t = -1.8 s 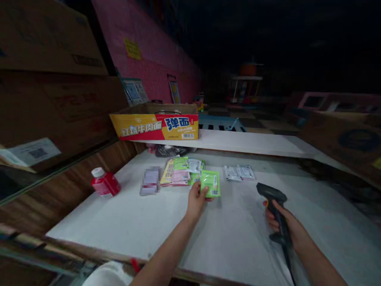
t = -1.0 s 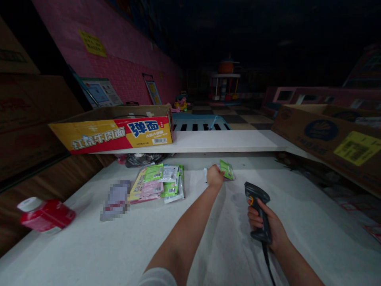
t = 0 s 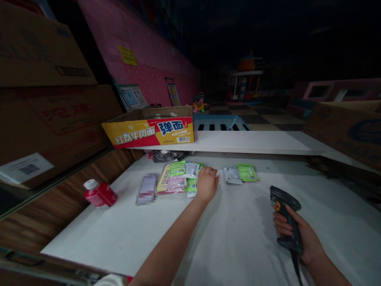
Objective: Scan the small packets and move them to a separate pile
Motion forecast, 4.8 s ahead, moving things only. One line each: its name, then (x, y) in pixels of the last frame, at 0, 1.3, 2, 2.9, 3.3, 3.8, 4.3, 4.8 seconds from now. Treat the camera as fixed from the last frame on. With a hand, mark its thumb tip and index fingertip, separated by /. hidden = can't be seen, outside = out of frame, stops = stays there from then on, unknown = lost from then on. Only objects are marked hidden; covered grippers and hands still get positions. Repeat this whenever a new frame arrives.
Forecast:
black barcode scanner: (288, 216) (265, 226) (239, 241) (276, 212) (273, 211) (274, 212) (276, 216) (271, 219)
green packet: (177, 168) (189, 187) (189, 191) (227, 175) (229, 174) stops
left hand: (218, 176)/(217, 171) (190, 195)/(187, 192) (189, 196)/(187, 193) (226, 177)/(223, 176) unknown
right hand: (283, 207)/(278, 207) (255, 216)/(254, 217) (225, 244)/(229, 245) (269, 203)/(263, 203) (266, 202)/(260, 203) (267, 204)/(261, 205) (269, 206)/(263, 206) (262, 209)/(258, 208)

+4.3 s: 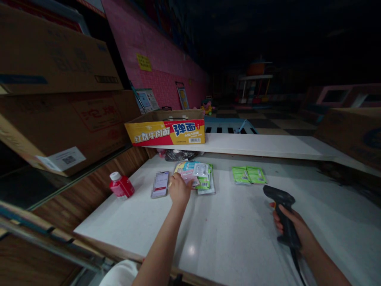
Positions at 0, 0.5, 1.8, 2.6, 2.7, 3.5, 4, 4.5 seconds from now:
black barcode scanner: (284, 214) (279, 217) (273, 220) (293, 211) (292, 212) (292, 211) (293, 214) (293, 215)
pink packet: (190, 179) (190, 185) (205, 187) (253, 168) (253, 168) (256, 170) (254, 173) (254, 173)
left hand: (190, 180)/(181, 177) (190, 187)/(188, 189) (205, 193)/(202, 193) (254, 169)/(251, 169) (253, 171)/(251, 170) (257, 179)/(256, 177) (213, 168)/(208, 162) (204, 172)/(194, 159)
right hand: (277, 205)/(271, 205) (270, 207)/(266, 206) (264, 212)/(261, 212) (288, 201)/(281, 203) (287, 201)/(281, 204) (287, 201)/(280, 203) (286, 205)/(282, 206) (287, 206)/(282, 207)

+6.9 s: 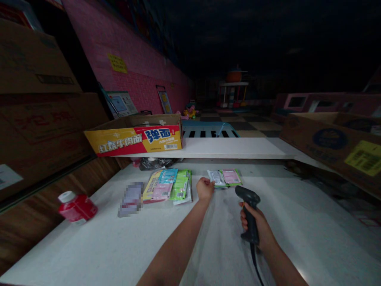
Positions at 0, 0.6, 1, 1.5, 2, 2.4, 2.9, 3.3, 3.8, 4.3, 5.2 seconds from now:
black barcode scanner: (250, 212) (249, 213) (250, 214) (249, 214) (250, 216) (242, 219) (226, 235) (243, 222) (254, 214) stops
blue packet: (168, 176) (168, 176) (168, 176) (168, 177) (184, 188) (184, 195) (183, 195) (187, 194) (215, 180) (221, 178) (230, 177)
left hand: (215, 181)/(211, 182) (211, 189)/(212, 182) (172, 180)/(168, 176) (169, 179)/(161, 178) (182, 193)/(180, 193) (184, 201)/(182, 199) (185, 200)/(182, 198) (185, 201)/(184, 200) (215, 184)/(212, 184) unknown
right hand: (244, 202)/(241, 205) (242, 204)/(241, 206) (242, 207)/(241, 207) (242, 208)/(241, 208) (242, 209)/(241, 208) (234, 212)/(233, 213) (215, 237)/(219, 237) (237, 213)/(233, 216) (250, 204)/(246, 206) stops

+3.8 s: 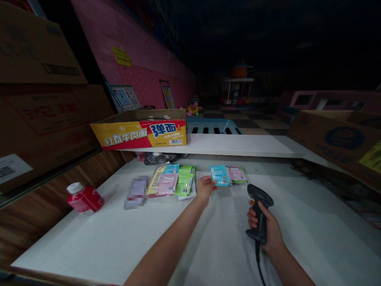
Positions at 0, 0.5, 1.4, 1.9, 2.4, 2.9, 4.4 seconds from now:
black barcode scanner: (260, 211) (260, 209) (260, 211) (260, 214) (259, 215) (235, 228) (260, 213)
blue packet: (220, 176) (226, 175) (235, 174) stops
pink packet: (167, 184) (167, 184) (167, 184) (170, 184) (170, 185) (180, 193) (219, 170)
right hand: (256, 202)/(252, 203) (257, 199)/(252, 202) (256, 202)/(253, 204) (255, 207)/(252, 207) (254, 207)/(251, 208) (225, 227)/(226, 227) (258, 202)/(252, 205)

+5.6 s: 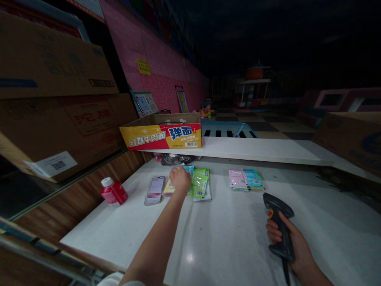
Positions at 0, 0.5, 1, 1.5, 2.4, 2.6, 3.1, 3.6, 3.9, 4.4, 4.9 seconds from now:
black barcode scanner: (280, 223) (280, 223) (267, 231) (243, 238) (258, 229) (277, 227) (287, 225) (285, 222) (286, 223) (287, 224) (288, 226)
blue packet: (188, 171) (183, 173) (201, 190) (202, 190) (202, 189) (205, 190) (238, 178) (249, 174) stops
left hand: (189, 173)/(183, 170) (180, 170)/(179, 171) (197, 195)/(194, 196) (198, 195)/(196, 197) (199, 195)/(197, 197) (199, 195)/(198, 197) (237, 182)/(231, 180) (246, 177)/(244, 174) (252, 186)/(250, 176) (250, 187)/(248, 177) (197, 194)/(193, 194)
right hand: (276, 213)/(272, 215) (275, 213)/(273, 215) (258, 221)/(256, 222) (230, 235)/(234, 239) (249, 218)/(245, 221) (272, 215)/(264, 219) (284, 214)/(277, 216) (283, 210)/(275, 213) (282, 210)/(274, 213) (282, 211)/(277, 215) (282, 216)/(278, 218)

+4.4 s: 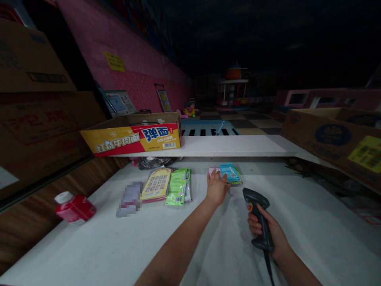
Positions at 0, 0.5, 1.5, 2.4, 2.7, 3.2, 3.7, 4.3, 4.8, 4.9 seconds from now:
black barcode scanner: (260, 216) (261, 218) (247, 228) (220, 236) (252, 222) (258, 217) stops
green packet: (176, 191) (176, 191) hidden (174, 195) (180, 193) (213, 171) (216, 172) stops
left hand: (228, 185)/(227, 175) (176, 199)/(171, 200) unknown
right hand: (255, 205)/(252, 210) (255, 210)/(253, 212) (238, 219)/(237, 220) (208, 235)/(212, 233) (246, 212)/(241, 215) (254, 207)/(249, 210) stops

